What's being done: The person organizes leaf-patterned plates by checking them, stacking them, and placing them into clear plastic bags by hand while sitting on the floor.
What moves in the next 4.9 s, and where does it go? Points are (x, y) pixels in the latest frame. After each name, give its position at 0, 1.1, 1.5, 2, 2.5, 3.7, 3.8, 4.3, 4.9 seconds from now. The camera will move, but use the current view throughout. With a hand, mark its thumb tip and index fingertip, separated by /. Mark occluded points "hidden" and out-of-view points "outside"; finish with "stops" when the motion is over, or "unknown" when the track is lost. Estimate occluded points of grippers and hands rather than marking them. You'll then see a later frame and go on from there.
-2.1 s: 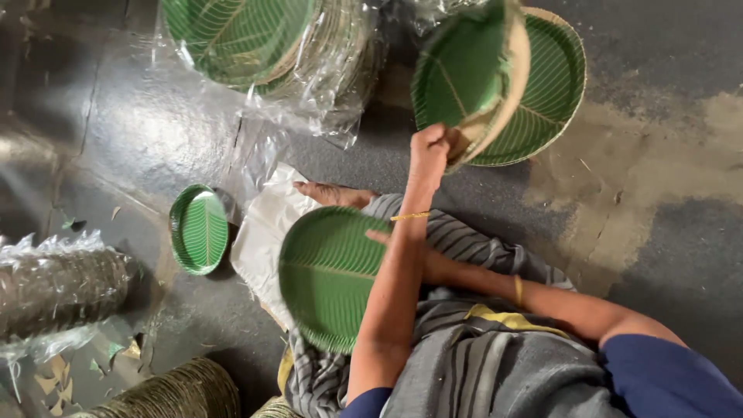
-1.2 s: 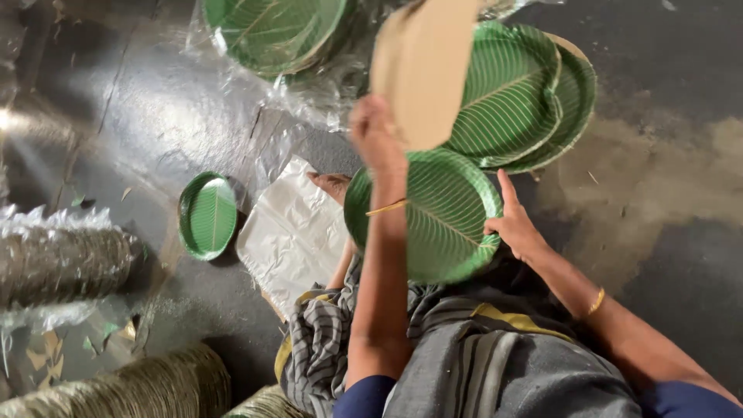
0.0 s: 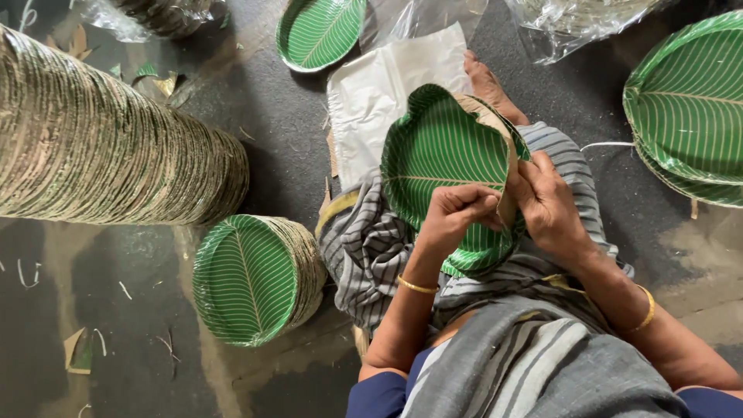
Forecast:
stack of green leaf-patterned plates: (478, 232) (485, 215) (487, 224) (509, 170) (498, 176) (507, 147) (507, 149) (516, 152) (505, 156)
bent green leaf-patterned plates: (447, 172) (439, 161) (447, 162) (496, 150) (499, 170) (507, 144) (507, 146) (517, 150) (505, 154)
left hand: (491, 202)/(500, 203) (499, 207)/(483, 209) (480, 201)/(479, 207) (526, 218)/(518, 217) (547, 194)/(520, 141) (561, 204)/(562, 148) (565, 199)/(548, 133) (565, 207)/(556, 135) (562, 186)/(534, 130)
right hand: (510, 173)/(503, 173) (497, 174)/(498, 173) (504, 170)/(503, 167) (553, 175)/(569, 139) (561, 159)/(588, 156) (586, 141)/(601, 160) (584, 155)/(593, 178) (600, 145)/(604, 163) (588, 160)/(593, 180)

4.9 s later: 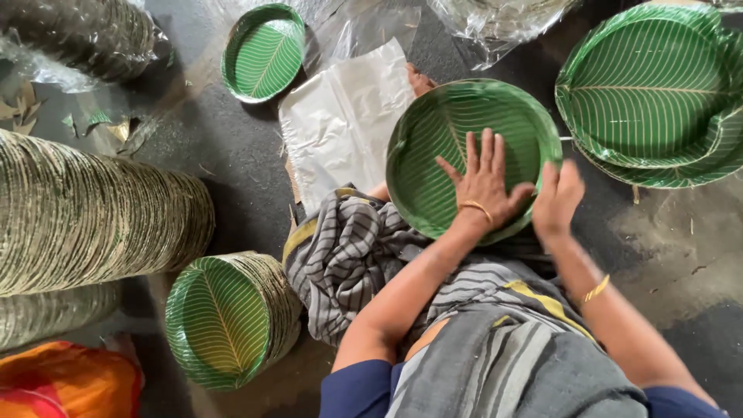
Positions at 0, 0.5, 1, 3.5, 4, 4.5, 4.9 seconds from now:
stack of green leaf-patterned plates: (474, 163) (482, 166) (479, 172) hidden hidden (476, 170) (444, 161)
small bunch of green leaf-patterned plates: (218, 323) (218, 323) (218, 323) (175, 324) (135, 363) (168, 322) (233, 212)
left hand: (531, 186)/(497, 135) (517, 232)/(521, 168) (519, 234)/(515, 164) (244, 324)/(240, 320) (211, 328)/(203, 321) (240, 320)/(230, 319) (281, 294)/(279, 297)
right hand: (552, 158)/(560, 177) (543, 121)/(557, 131) (549, 135)/(565, 152) unknown

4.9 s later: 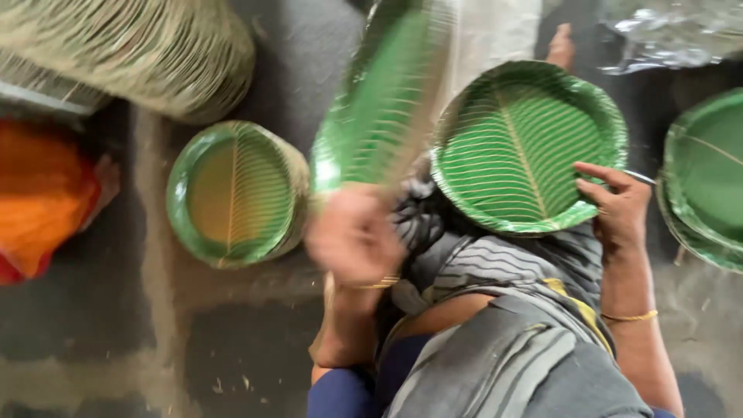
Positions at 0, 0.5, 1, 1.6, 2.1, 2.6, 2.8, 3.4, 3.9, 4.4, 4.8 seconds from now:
stack of green leaf-patterned plates: (528, 149) (550, 160) (525, 155) (527, 162) (533, 168) (527, 164) (526, 165) (519, 161) (523, 165) (520, 167) (518, 169)
small bunch of green leaf-patterned plates: (381, 99) (559, 147) (493, 156) (502, 167) (446, 168) (500, 164) (500, 164) hidden hidden hidden hidden
left hand: (381, 204)/(376, 207) (522, 255)/(530, 244) (510, 190)/(516, 166) (505, 196)/(516, 174) (420, 188)/(436, 177) (518, 196)/(521, 180) (518, 195)/(525, 180) (504, 193)/(512, 182) (522, 201)/(521, 176) (532, 199)/(532, 187) (530, 208)/(536, 192)
right hand: (580, 185)/(584, 165) (621, 182)/(624, 178) (547, 189)/(540, 160) (504, 226)/(535, 172) (535, 214)/(555, 184) (510, 237)/(540, 181) (510, 235)/(540, 180) (526, 214)/(542, 197) (514, 230)/(534, 196) (520, 230)/(542, 206) (544, 213)/(546, 209)

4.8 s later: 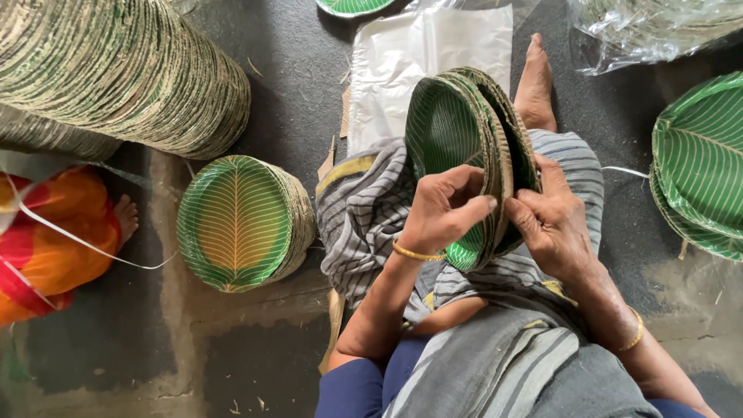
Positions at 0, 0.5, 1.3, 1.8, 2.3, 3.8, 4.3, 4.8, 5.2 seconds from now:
stack of green leaf-patterned plates: (476, 166) (477, 163) (474, 164) (461, 157) (562, 182) hidden hidden (570, 188) (570, 188)
left hand: (490, 202)/(495, 186) (490, 209)/(498, 186) (472, 205)/(474, 190) (503, 237)/(489, 186) (477, 211)/(489, 192) (458, 109)/(452, 108) (453, 111)/(456, 104) (436, 86)/(435, 89) (418, 65)/(421, 72)
right hand: (504, 205)/(508, 201) (505, 200)/(510, 201) (499, 210)/(507, 195) (479, 208)/(493, 194) (622, 213)/(632, 155) unknown

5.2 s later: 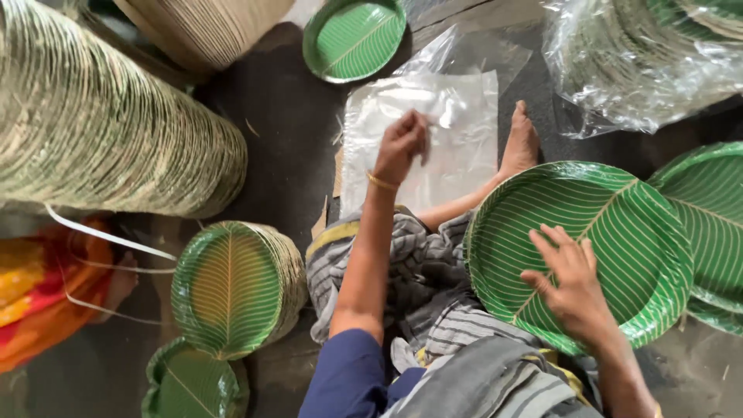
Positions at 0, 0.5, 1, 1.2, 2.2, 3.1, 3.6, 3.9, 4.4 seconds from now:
clear plastic bag: (424, 139) (524, 201) (518, 212) (532, 207) (523, 225) (495, 229) (520, 227) (516, 250) (570, 156)
left hand: (422, 127)/(425, 132) (534, 266)/(524, 251) (536, 263)/(529, 251) (552, 273)/(538, 260) (549, 284)/(539, 257) (430, 182)/(435, 191) (485, 225)/(497, 206) (455, 232)/(483, 226) (435, 166)/(431, 157)
right hand: (524, 277)/(533, 232) (562, 238)/(557, 238) (565, 245)/(561, 246) (567, 247)/(567, 262) (574, 240)/(567, 238) (587, 253)/(586, 263) (553, 243)/(571, 218) (568, 242)/(556, 230) (689, 189)/(701, 162)

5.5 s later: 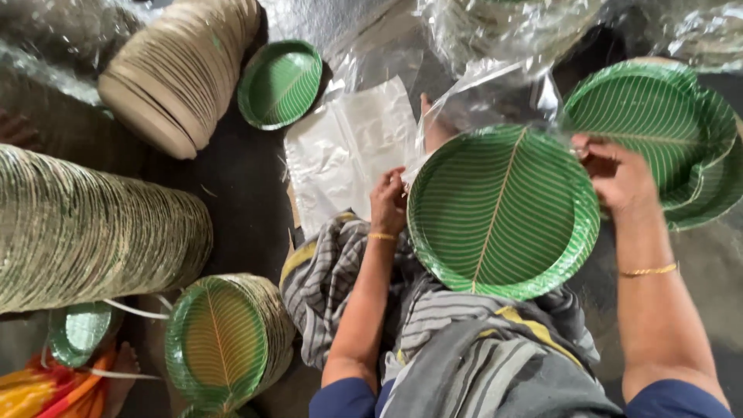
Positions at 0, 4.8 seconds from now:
stack of green leaf-patterned plates: (503, 211) (448, 260)
left hand: (401, 176)/(407, 172) (388, 256)/(400, 243)

